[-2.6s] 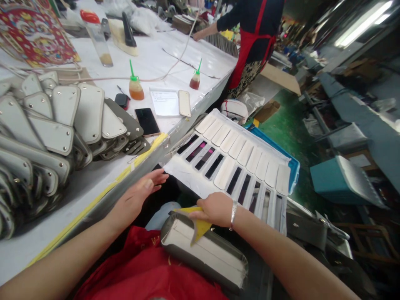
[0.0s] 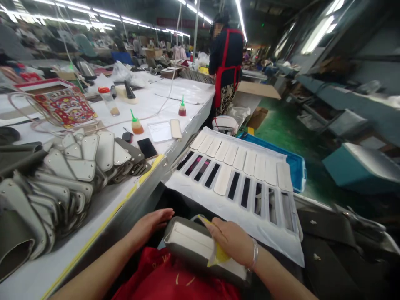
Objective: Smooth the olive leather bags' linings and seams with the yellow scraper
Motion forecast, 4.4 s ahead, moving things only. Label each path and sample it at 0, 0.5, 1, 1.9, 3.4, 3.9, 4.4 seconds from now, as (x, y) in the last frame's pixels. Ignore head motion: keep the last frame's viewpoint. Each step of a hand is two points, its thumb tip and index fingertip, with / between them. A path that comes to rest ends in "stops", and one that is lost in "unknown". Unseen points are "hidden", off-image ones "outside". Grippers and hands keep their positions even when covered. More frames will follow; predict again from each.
yellow plastic scraper: (216, 242) (202, 298) (175, 297) (150, 271) (148, 261) (160, 264) (156, 274)
olive leather bag: (204, 249) (207, 242) (212, 241) (210, 243) (206, 245) (207, 244) (208, 235)
left hand: (163, 211)/(171, 210) (162, 220)/(173, 216) (159, 216)/(177, 217) (160, 214)/(178, 216) (177, 212)/(184, 217) (185, 219)/(185, 217) (189, 225)/(183, 224)
right hand: (209, 223)/(214, 234) (195, 274)/(193, 260) (177, 262)/(175, 259) (160, 254)/(153, 261) (160, 245)/(154, 250) (169, 248)/(164, 250) (171, 260)/(169, 267)

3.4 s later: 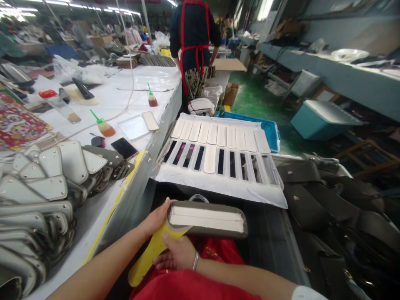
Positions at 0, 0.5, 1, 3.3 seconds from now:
yellow plastic scraper: (153, 249) (167, 248) (164, 256) (168, 185)
olive leather bag: (208, 220) (210, 220) (208, 228) (189, 221)
left hand: (170, 198)/(179, 201) (180, 202)/(180, 201) (184, 206)/(180, 207) (153, 212)/(166, 201)
right hand: (161, 231)/(158, 239) (171, 232)/(168, 236) (174, 240)/(174, 247) (162, 182)/(165, 181)

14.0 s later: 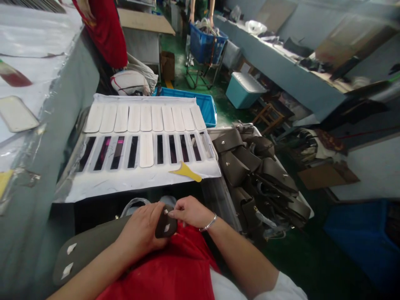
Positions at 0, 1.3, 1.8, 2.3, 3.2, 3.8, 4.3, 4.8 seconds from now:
olive leather bag: (114, 243) (114, 244) (116, 237) (106, 239) (93, 249) (95, 245) (98, 243) (100, 243)
left hand: (163, 231)/(167, 212) (165, 229)/(166, 212) (166, 230)/(171, 202) (32, 267)/(37, 274) (37, 262)/(36, 275) (44, 256)/(59, 241) (44, 260)/(60, 240) (43, 261)/(58, 241)
right hand: (169, 214)/(176, 218) (170, 219)/(177, 221) (168, 218)/(175, 211) (109, 258)/(112, 211) (51, 282)/(59, 237) (47, 291)/(51, 241) (48, 292)/(60, 236) (43, 290)/(60, 238)

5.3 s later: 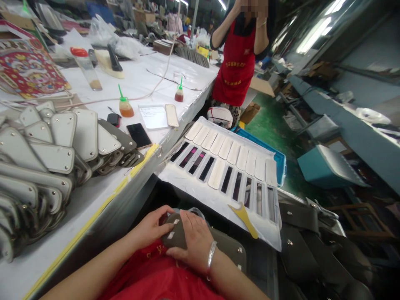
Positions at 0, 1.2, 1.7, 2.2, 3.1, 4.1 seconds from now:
olive leather bag: (204, 246) (202, 251) (213, 253) (208, 247) (204, 246) (211, 250)
right hand: (169, 254)/(181, 213) (261, 272)/(259, 275) (252, 268)/(255, 275) (244, 262)/(250, 265) (243, 258)/(239, 245) (246, 259)/(239, 243)

